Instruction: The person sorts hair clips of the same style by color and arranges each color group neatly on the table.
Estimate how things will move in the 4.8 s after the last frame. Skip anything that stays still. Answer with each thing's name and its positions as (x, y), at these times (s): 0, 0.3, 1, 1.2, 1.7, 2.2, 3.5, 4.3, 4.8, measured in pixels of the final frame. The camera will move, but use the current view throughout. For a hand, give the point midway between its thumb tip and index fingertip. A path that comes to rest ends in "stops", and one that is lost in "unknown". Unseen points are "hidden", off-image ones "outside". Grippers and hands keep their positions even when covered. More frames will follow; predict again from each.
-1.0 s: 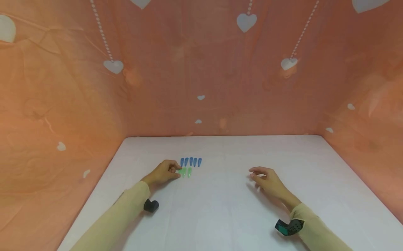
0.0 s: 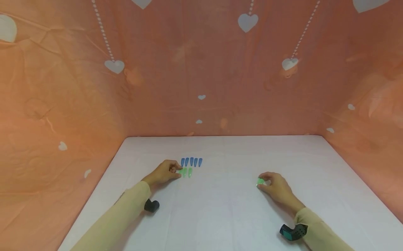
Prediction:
light green snap hair clip: (261, 181) (261, 181) (249, 177) (243, 176) (230, 176) (219, 176) (195, 171) stops
right hand: (257, 183) (256, 182) (245, 177) (238, 176) (226, 175) (216, 175) (192, 172) stops

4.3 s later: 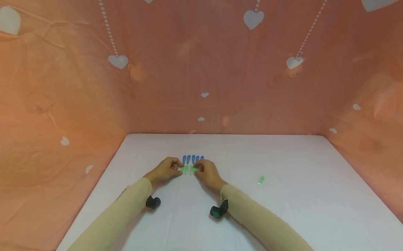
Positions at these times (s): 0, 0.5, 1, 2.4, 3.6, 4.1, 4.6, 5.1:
light green snap hair clip: (261, 180) (261, 180) (261, 180) (261, 180) (260, 180) (252, 175) (244, 169) (231, 166)
right hand: (192, 170) (192, 170) (196, 168) (255, 176) (256, 181) (249, 175) (241, 168) (227, 168)

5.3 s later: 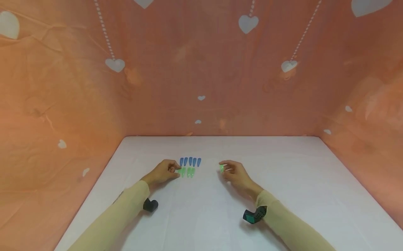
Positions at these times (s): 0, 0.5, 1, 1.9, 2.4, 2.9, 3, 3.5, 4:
light green snap hair clip: (222, 169) (208, 170) (200, 171) stops
right hand: (219, 170) (206, 170) (197, 171) stops

